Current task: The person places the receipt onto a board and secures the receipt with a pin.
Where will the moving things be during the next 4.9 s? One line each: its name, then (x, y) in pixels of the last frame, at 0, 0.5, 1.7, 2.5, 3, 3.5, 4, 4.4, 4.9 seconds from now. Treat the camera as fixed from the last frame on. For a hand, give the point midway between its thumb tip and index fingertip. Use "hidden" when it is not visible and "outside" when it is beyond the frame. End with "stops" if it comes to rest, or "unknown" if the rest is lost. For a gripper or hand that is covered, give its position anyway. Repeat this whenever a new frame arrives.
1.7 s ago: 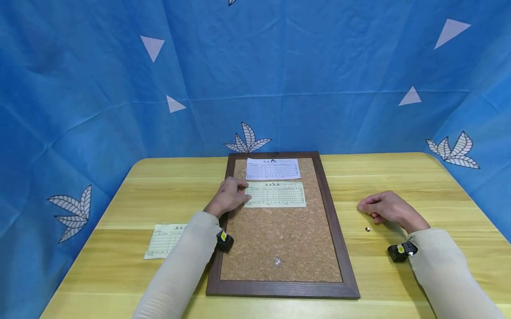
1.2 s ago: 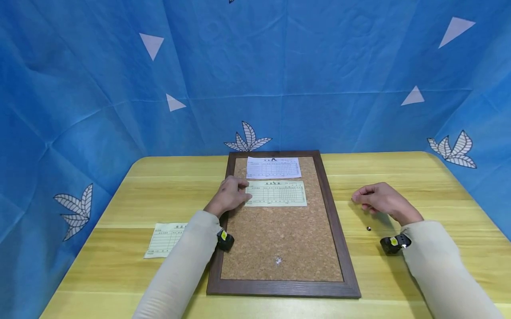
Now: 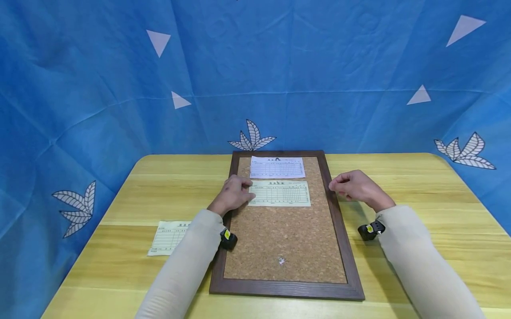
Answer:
small metal thumbtack: (331, 189) (325, 186) (310, 177) (300, 176) (296, 174) (291, 174) (289, 174) (286, 175) (282, 176)
right hand: (330, 187) (325, 184) (311, 178) (302, 175) (298, 173) (293, 174) (291, 174) (288, 175) (284, 175)

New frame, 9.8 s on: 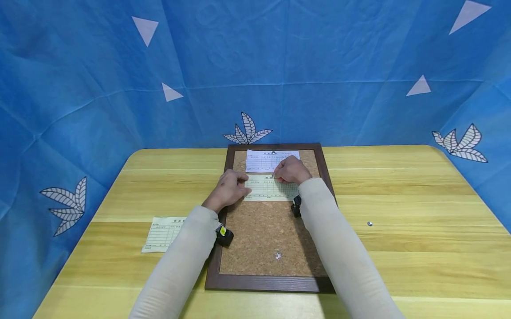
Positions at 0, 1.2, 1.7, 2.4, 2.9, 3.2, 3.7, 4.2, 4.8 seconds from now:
left hand: (252, 183) (251, 183) (251, 183) (251, 183) (251, 183) (251, 183) (252, 183) (249, 180) (240, 182)
right hand: (277, 176) (279, 177) (279, 177) (279, 177) (279, 177) (279, 177) (277, 173) (284, 172) (293, 177)

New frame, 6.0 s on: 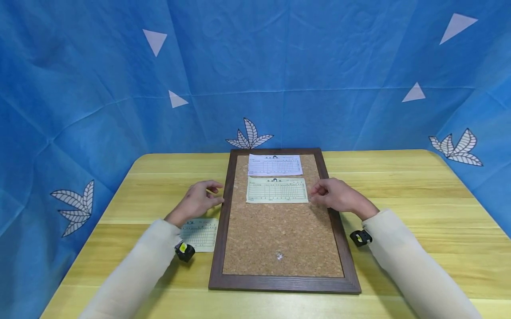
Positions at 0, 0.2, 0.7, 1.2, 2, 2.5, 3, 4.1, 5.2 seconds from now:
pale green paper receipt: (192, 235) (192, 235) (192, 235) (192, 235) (192, 235) (185, 234) (187, 236) (176, 220) (182, 214)
left hand: (225, 193) (223, 195) (216, 200) (204, 202) (183, 212) (181, 216) (170, 225) (159, 216) (166, 210)
right hand: (312, 197) (315, 201) (318, 205) (324, 208) (330, 213) stops

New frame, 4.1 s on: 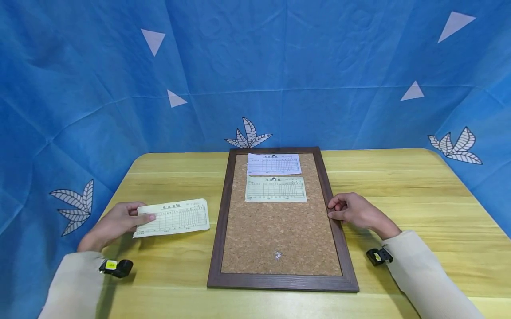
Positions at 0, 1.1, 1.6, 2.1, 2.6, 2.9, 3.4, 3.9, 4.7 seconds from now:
pale green paper receipt: (172, 218) (179, 213) (184, 211) (190, 211) (196, 212) (202, 213) (207, 212) (210, 212) (216, 210)
left hand: (158, 215) (165, 210) (169, 208) (174, 208) (180, 209) (186, 209) (190, 210) (193, 209) (199, 207)
right hand: (328, 212) (328, 213) (328, 211) (323, 209) (314, 207) (310, 207) (303, 207) (294, 207) (283, 205)

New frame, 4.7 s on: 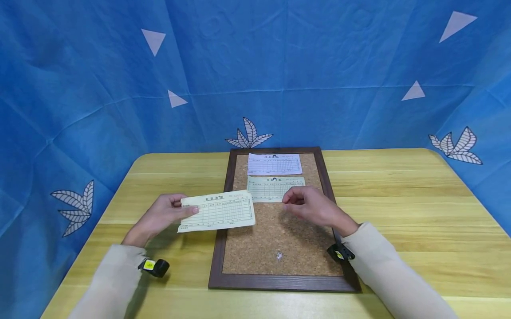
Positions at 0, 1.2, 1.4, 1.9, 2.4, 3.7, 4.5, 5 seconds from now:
pale green paper receipt: (217, 211) (240, 212) (242, 212) (251, 211) (259, 210) (271, 210) (275, 211) (275, 212)
left hand: (200, 207) (223, 207) (226, 206) (232, 205) (232, 206) (244, 206) (249, 208) (248, 209)
right hand: (284, 206) (277, 208) (278, 209) (282, 207) (290, 205) (302, 204) stops

